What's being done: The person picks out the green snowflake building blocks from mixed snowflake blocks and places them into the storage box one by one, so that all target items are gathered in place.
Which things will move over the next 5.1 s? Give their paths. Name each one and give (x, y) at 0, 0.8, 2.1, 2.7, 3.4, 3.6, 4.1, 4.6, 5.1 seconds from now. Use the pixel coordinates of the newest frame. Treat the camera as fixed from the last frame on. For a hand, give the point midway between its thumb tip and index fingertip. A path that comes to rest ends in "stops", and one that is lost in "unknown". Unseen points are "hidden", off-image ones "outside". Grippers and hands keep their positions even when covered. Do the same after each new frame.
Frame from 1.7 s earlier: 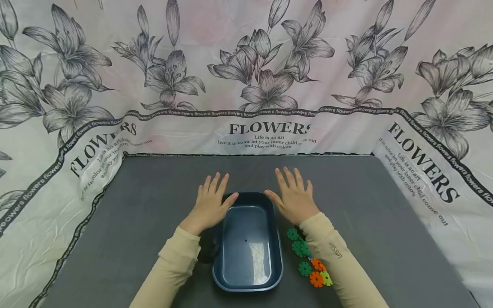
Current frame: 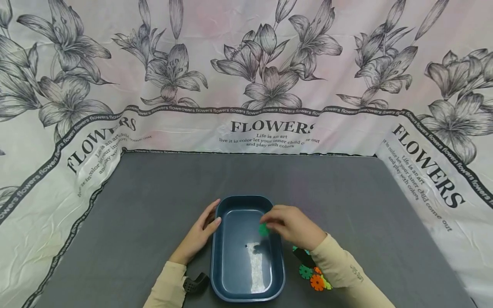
green snowflake block: (264, 230) (231, 276) stops
green snowflake block: hidden (307, 242) (307, 242) (307, 243) (308, 240) (309, 230) (285, 213) (246, 234) (229, 254)
right hand: (267, 224) (236, 270) (304, 235) (307, 241) (307, 232) (310, 225) (290, 206) (249, 225) (232, 247)

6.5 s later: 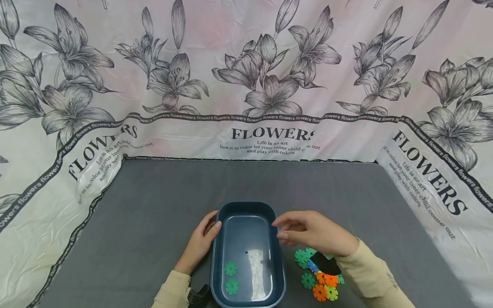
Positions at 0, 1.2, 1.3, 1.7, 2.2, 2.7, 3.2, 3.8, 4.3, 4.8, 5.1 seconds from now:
green snowflake block: (340, 279) (340, 270) (339, 269) (336, 236) (270, 228) (231, 246) (228, 251) stops
right hand: (280, 232) (343, 269) (344, 265) (343, 230) (275, 221) (236, 238) (234, 245) (251, 233) (319, 239) (329, 260) (330, 259)

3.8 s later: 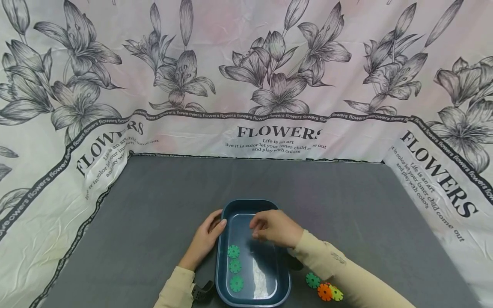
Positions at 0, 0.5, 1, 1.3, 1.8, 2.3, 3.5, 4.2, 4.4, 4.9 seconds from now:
green snowflake block: (334, 261) (334, 261) (334, 261) (335, 260) (326, 239) (265, 222) (233, 239) stops
right hand: (257, 232) (325, 239) (334, 260) (336, 260) (331, 235) (271, 216) (237, 231) (274, 218) (308, 230) (318, 250)

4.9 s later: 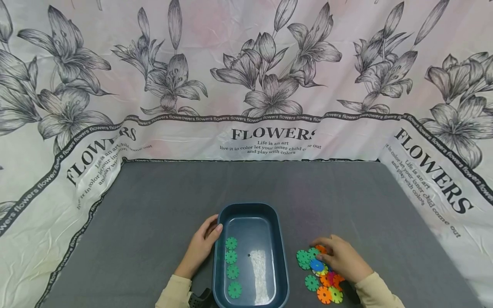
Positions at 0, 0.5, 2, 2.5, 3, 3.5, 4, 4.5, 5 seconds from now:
green snowflake block: (313, 254) (313, 247) (230, 229) stops
green snowflake block: (303, 257) (303, 257) (303, 257) (303, 257) (303, 257) (303, 257) (304, 258) (290, 237) (249, 260)
right hand: (315, 251) (316, 243) (236, 223) (236, 222) (255, 213) (304, 250) (305, 255) (291, 232) (252, 252)

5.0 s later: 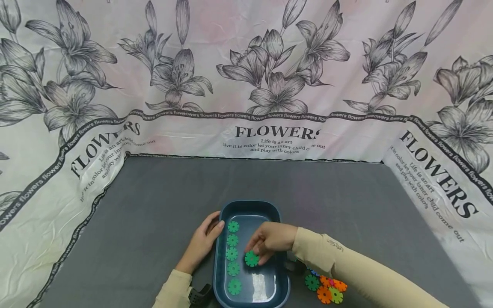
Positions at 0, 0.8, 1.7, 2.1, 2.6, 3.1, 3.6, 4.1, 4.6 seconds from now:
green snowflake block: (251, 258) (249, 280) (249, 285) stops
green snowflake block: (312, 281) (312, 281) (312, 281) (312, 281) (312, 281) (312, 281) (305, 266) (262, 251) (249, 256)
right hand: (254, 250) (252, 271) (259, 249) (306, 258) (310, 282) (310, 282) (307, 260) (265, 242) (251, 246)

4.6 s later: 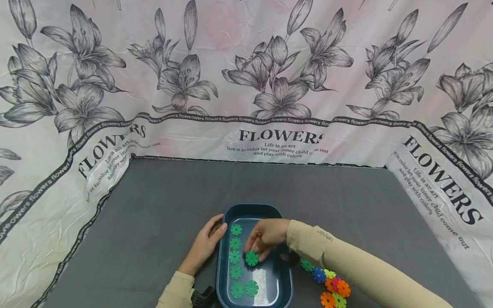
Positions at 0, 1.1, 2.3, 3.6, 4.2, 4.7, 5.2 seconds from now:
green snowflake block: (252, 258) (251, 270) stops
green snowflake block: (307, 264) hidden (307, 262) (265, 224) (248, 248) (247, 255) (247, 253)
right hand: (254, 249) (251, 260) (308, 262) (268, 218) (249, 240) (250, 247) (252, 244)

